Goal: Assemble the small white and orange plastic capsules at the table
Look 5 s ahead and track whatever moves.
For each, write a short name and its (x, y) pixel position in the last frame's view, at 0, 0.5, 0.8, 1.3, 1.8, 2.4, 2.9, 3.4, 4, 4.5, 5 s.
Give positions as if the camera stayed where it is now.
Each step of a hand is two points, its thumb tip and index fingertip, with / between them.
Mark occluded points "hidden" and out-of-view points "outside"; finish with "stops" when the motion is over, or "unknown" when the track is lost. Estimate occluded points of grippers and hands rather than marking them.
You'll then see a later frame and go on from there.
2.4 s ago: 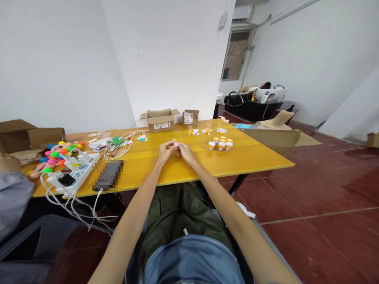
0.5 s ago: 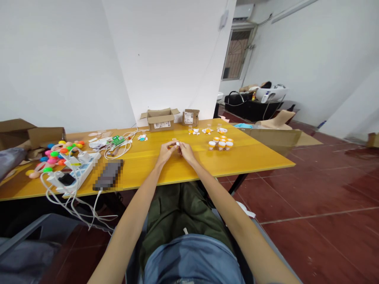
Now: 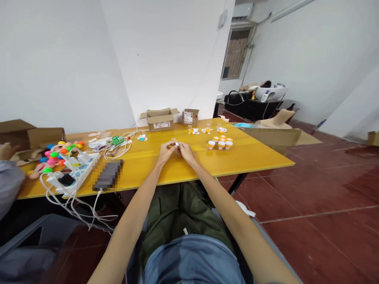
left hand: (177, 146)/(178, 144) (177, 147)/(178, 143) (176, 147)/(179, 144) (175, 148)/(178, 145) (174, 147)/(177, 145) (175, 147)/(176, 142) (174, 148)/(177, 142) (175, 147)/(178, 143) (176, 145)/(176, 143) (175, 147)/(174, 144) (170, 155)/(170, 150)

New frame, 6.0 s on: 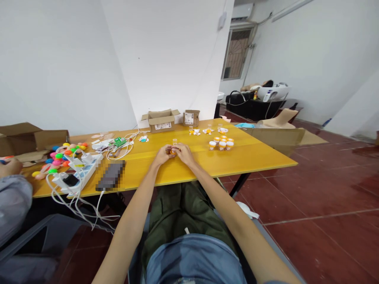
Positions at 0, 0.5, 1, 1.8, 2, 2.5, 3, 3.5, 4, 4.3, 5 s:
right hand: (171, 150)/(167, 151) (171, 150)/(167, 152) (171, 150)/(168, 151) (170, 150)/(169, 151) (170, 150)/(169, 151) (170, 150)/(169, 150) (170, 149)/(170, 149) (169, 149)/(170, 150) (170, 148)/(171, 150) (174, 143)/(175, 149) (172, 146)/(174, 146)

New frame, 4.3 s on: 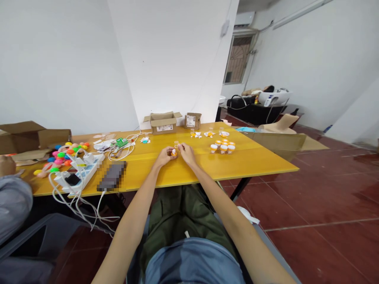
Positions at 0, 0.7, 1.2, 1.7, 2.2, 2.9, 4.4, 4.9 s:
right hand: (176, 145)/(176, 151) (173, 148)/(176, 148) (174, 147)/(175, 151) (175, 146)/(176, 151) (174, 147)/(175, 151) (175, 147)/(177, 152) (179, 147)/(181, 144) (176, 151)/(177, 147)

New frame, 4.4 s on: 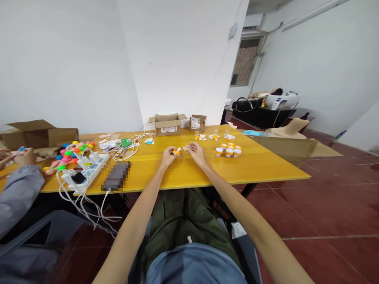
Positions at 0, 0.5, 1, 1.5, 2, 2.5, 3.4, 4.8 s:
left hand: (180, 156)/(176, 151) (181, 157)/(179, 151) (182, 153)/(180, 150) (179, 149)/(179, 153) stops
right hand: (183, 149)/(185, 146) (179, 153)/(181, 149) (179, 153)/(181, 150) (178, 153)/(180, 151) (178, 151)/(181, 153) stops

